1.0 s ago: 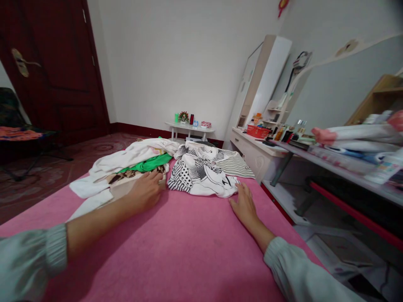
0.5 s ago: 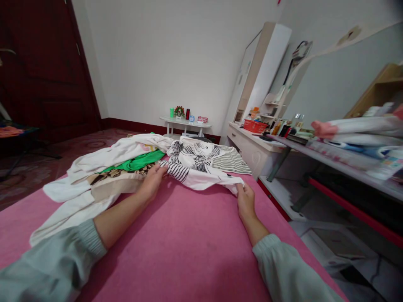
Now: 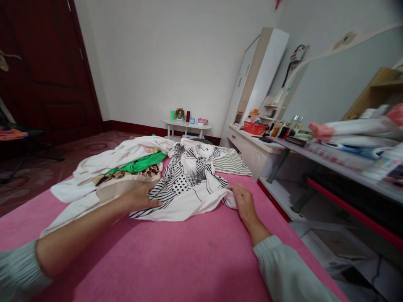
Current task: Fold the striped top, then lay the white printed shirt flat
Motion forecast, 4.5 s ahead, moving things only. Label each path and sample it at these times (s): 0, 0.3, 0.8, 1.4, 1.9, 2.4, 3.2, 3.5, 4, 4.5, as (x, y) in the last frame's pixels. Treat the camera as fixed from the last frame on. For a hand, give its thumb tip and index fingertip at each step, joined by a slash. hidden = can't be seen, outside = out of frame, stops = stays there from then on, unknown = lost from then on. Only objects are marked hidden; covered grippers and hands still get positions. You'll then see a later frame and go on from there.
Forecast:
white shirt with black smiley print: (190, 183) (188, 182) (189, 193) (194, 201) (198, 196) (198, 195) (206, 199) (203, 192) (203, 196) (198, 201)
left hand: (162, 201)/(163, 184) (149, 202)/(153, 185) (110, 198)/(118, 192) (182, 200)/(182, 195) (201, 182)/(196, 173) (202, 181)/(196, 172) unknown
right hand: (234, 187)/(228, 189) (229, 193)/(228, 182) (274, 210)/(268, 205) (271, 267)/(268, 269) (235, 181)/(237, 180) (215, 154)/(214, 151) (222, 160)/(225, 157) (226, 165)/(229, 160) (246, 205)/(243, 193) (275, 235)/(263, 223)

